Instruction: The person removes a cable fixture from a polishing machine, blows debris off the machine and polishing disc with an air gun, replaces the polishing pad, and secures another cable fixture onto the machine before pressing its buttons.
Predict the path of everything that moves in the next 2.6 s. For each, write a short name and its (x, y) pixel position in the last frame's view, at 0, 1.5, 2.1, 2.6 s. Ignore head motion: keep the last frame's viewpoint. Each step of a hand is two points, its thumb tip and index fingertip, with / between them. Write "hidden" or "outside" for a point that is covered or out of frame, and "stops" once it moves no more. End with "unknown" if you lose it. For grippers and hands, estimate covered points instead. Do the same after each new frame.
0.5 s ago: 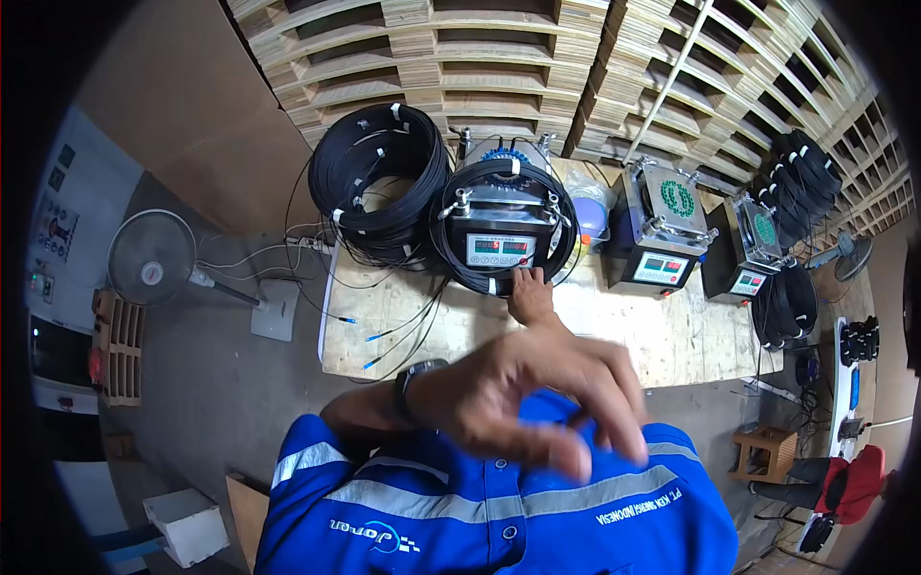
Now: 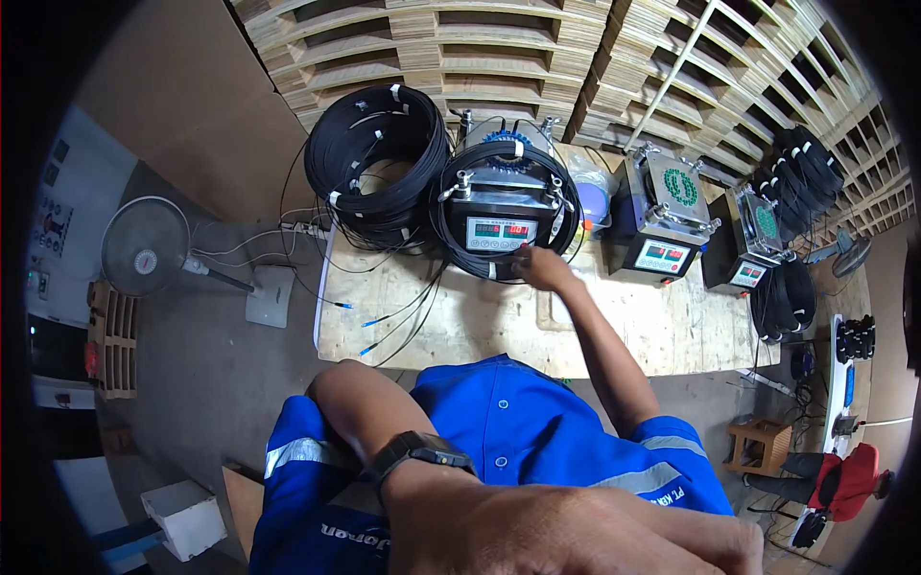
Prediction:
right hand: (520, 268)/(524, 257) (552, 150)/(550, 155) stops

